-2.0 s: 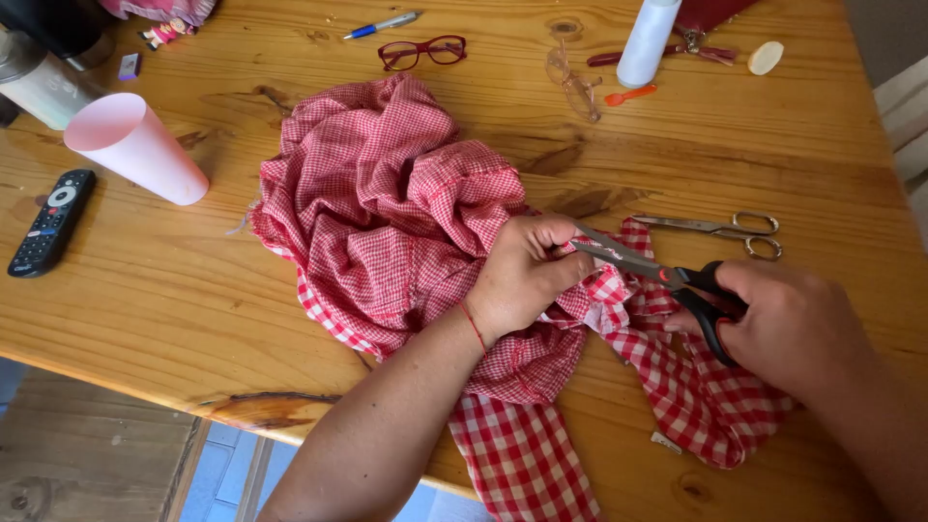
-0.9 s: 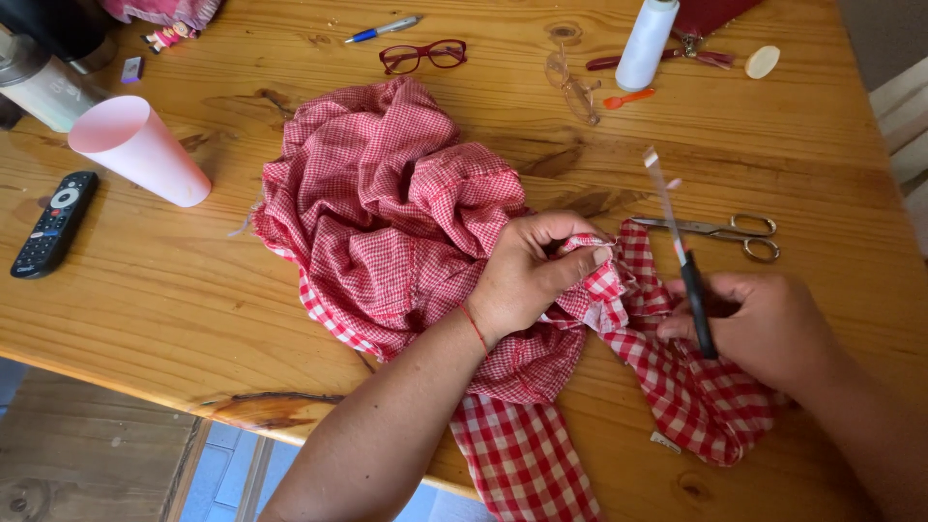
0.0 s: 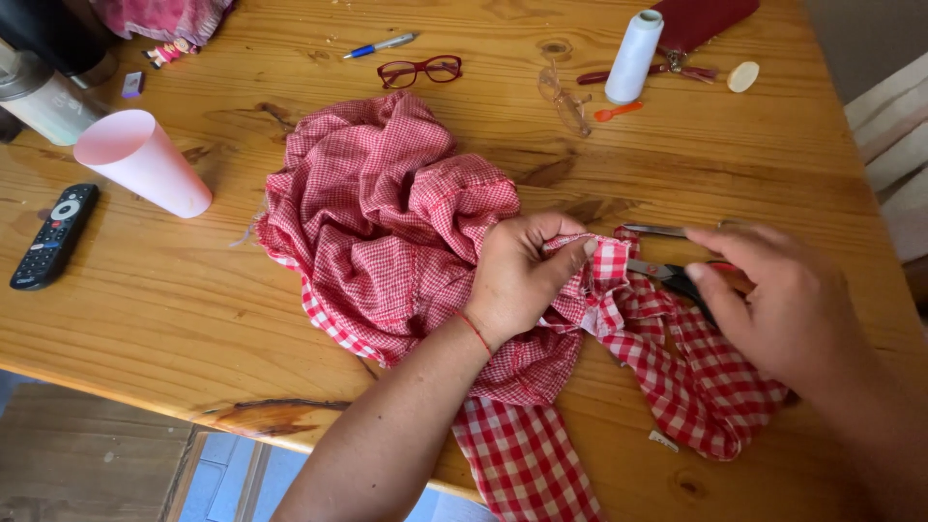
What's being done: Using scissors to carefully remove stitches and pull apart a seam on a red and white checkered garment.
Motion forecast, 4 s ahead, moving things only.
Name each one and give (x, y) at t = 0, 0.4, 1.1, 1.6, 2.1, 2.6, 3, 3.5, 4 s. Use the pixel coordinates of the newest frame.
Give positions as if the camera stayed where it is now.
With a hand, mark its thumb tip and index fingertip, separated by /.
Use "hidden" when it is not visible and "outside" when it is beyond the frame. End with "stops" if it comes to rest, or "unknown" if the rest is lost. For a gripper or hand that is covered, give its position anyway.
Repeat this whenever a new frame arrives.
black and red handled scissors: (673, 276) (755, 278) stops
small silver scissors: (689, 232) (689, 232) (689, 232) (689, 232) (689, 232) (703, 233) (701, 213) (696, 257) (701, 257)
left hand: (594, 244)/(594, 249) (598, 242)/(596, 234) (613, 261)/(617, 255) (605, 258)/(608, 246) (592, 247)/(593, 240) (583, 239)/(586, 239) (581, 237)/(586, 230) (592, 241)/(595, 234) (591, 240)/(596, 231)
right hand: (699, 269)/(694, 229) (605, 238)/(605, 232) (629, 250)/(618, 250) (624, 248)/(621, 252) (616, 250)/(614, 241) (683, 229)/(650, 220) (663, 202)/(674, 222) (616, 242)/(645, 253) (613, 240)/(647, 255)

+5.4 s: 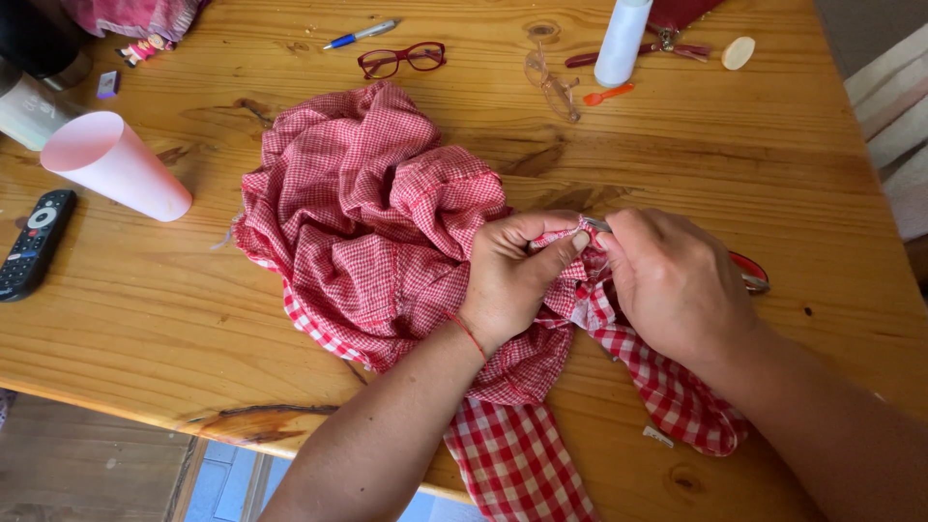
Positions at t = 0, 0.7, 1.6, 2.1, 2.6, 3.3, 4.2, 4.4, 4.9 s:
small silver scissors: (682, 255) (683, 259) (679, 261) (678, 262) (678, 262) (671, 258) (648, 232) (645, 244) (651, 238)
left hand: (597, 240)/(594, 228) (589, 239)/(602, 235) (594, 239)/(594, 230) (594, 237)/(593, 225) (590, 235)/(590, 221) (598, 246)/(619, 238) (595, 256)/(601, 247) (595, 251)/(591, 243) (598, 246)/(598, 247)
right hand: (601, 230)/(617, 241) (614, 230)/(621, 249) (605, 231)/(616, 246) (602, 230)/(618, 242) (604, 234)/(619, 236) (616, 235)/(623, 241) (611, 243)/(603, 242) (609, 238)/(608, 236) (604, 237)/(599, 226)

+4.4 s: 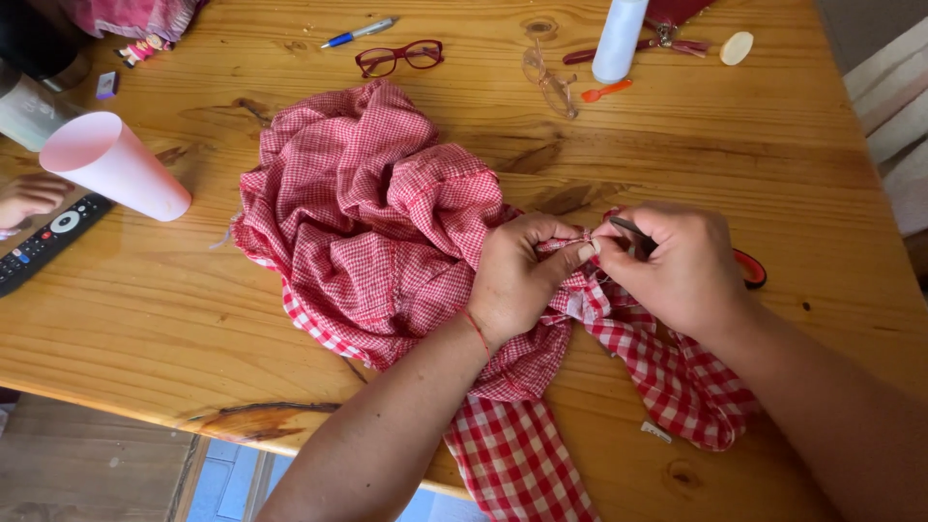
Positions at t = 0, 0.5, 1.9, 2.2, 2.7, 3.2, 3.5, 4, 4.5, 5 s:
small silver scissors: (642, 241) (643, 235) (668, 256) (665, 259) (667, 263) (677, 265) (680, 264) (655, 271) (757, 206) (764, 214)
left hand: (592, 248)/(589, 240) (596, 243)/(595, 244) (585, 239)/(587, 235) (591, 242)/(591, 237) (596, 241)/(594, 239) (592, 245)/(589, 242) (593, 253)/(591, 250) (593, 252)/(594, 250) (575, 238)/(576, 242) (555, 224)/(558, 228)
right hand: (607, 235)/(606, 234) (602, 234)/(596, 223) (603, 232)/(608, 231) (600, 233)/(601, 232) (598, 239)/(598, 233) (610, 233)/(606, 241) (621, 240)/(612, 247) (605, 242)/(605, 257) (721, 207)/(683, 175) (636, 229)/(634, 225)

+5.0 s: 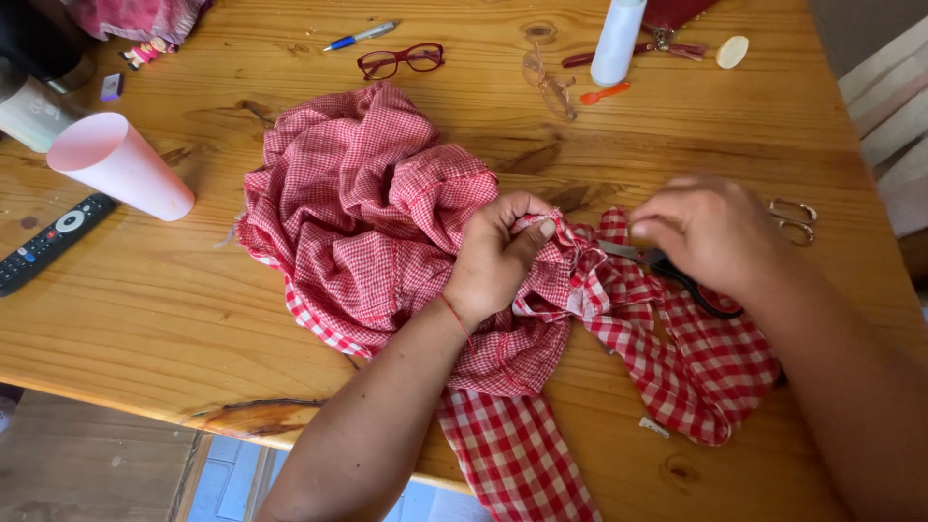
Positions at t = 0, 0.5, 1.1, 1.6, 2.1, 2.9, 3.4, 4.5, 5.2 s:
black and red handled scissors: (667, 267) (715, 216) (752, 275) (751, 278) (756, 273) (752, 274) (757, 274) (761, 275) (686, 260)
left hand: (554, 224)/(556, 227) (557, 226)/(561, 222) (570, 232)/(572, 230) (572, 233)/(573, 232) (579, 242)/(578, 241) (571, 236)/(574, 238) (572, 238)/(574, 239) (574, 244)/(575, 245) (577, 252)/(577, 246)
right hand: (633, 229)/(631, 225) (652, 202)/(653, 198) (609, 229)/(619, 250) (613, 229)/(621, 255) (618, 232)/(606, 241) (617, 235)/(593, 214) (603, 232)/(611, 244) (613, 234)/(610, 243) (595, 235)/(596, 234)

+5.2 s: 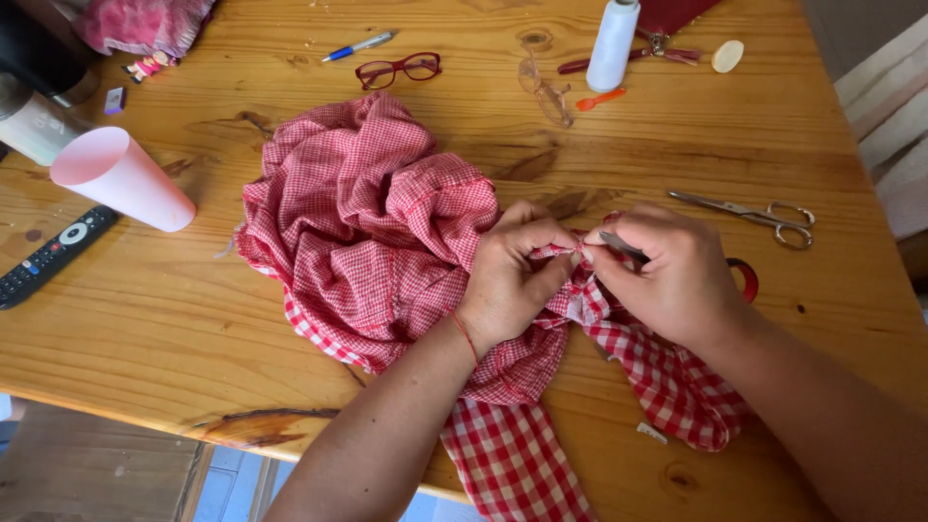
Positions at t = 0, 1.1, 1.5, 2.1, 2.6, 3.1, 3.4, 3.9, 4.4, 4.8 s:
black and red handled scissors: (682, 265) (667, 280) (668, 277) (767, 268) (764, 281) (763, 281) (761, 278) (686, 266) (671, 268) (715, 246)
left hand: (574, 258)/(573, 252) (594, 259)/(598, 257) (591, 254)/(594, 252) (570, 239)/(572, 243) (575, 245)/(577, 251) (576, 245)/(575, 254) (578, 250)/(574, 259) (581, 256)/(582, 253) (582, 256)/(585, 253) (569, 240)/(571, 237)
right hand: (591, 241)/(592, 241) (606, 250)/(598, 256) (606, 250)/(598, 252) (610, 242)/(603, 232) (605, 243)/(615, 251) (604, 244)/(617, 252) (614, 251)/(607, 247) (601, 241)/(603, 238) (612, 243)/(604, 235) (635, 216)/(639, 147)

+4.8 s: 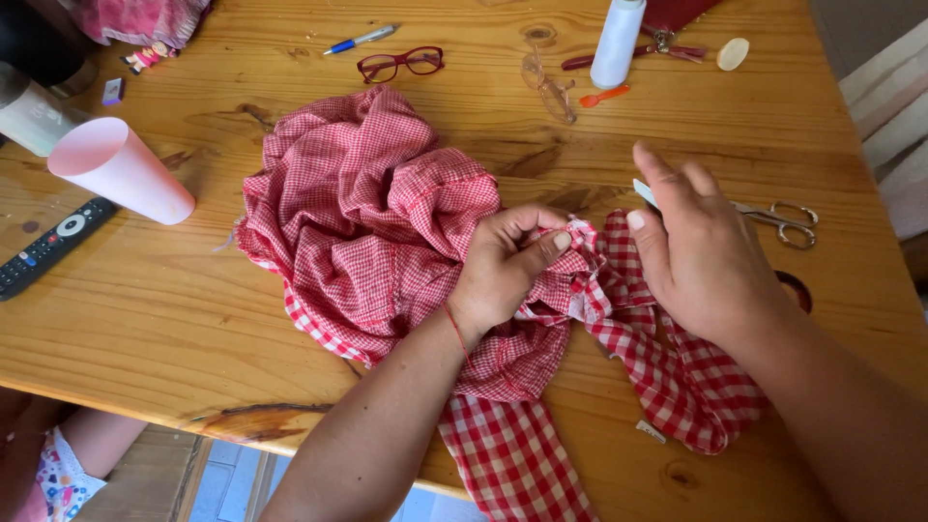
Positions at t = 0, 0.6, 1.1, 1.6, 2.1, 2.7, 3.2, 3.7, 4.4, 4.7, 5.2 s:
black and red handled scissors: (718, 245) (640, 249) (677, 220) (746, 281) (726, 243) (704, 202) (750, 179) (792, 157) (808, 246) (798, 213) (802, 248)
left hand: (571, 238)/(573, 235) (511, 189)/(521, 173) (548, 255)/(563, 155) (481, 197)/(464, 104) (423, 165)/(426, 132) (498, 161)/(515, 125) (467, 133)/(485, 146) (486, 191)/(510, 192) (533, 246)/(554, 219) (603, 224)/(624, 213) (561, 253)/(591, 200)
right hand: (638, 214)/(643, 144) (581, 262)/(589, 224) (618, 216)/(618, 206) (600, 280)/(599, 268) (632, 290)/(632, 295) (694, 253)/(676, 226) (762, 211)/(752, 235) (800, 209)/(769, 155) (714, 184)/(702, 185) (729, 165)/(725, 173) (678, 219)/(639, 202)

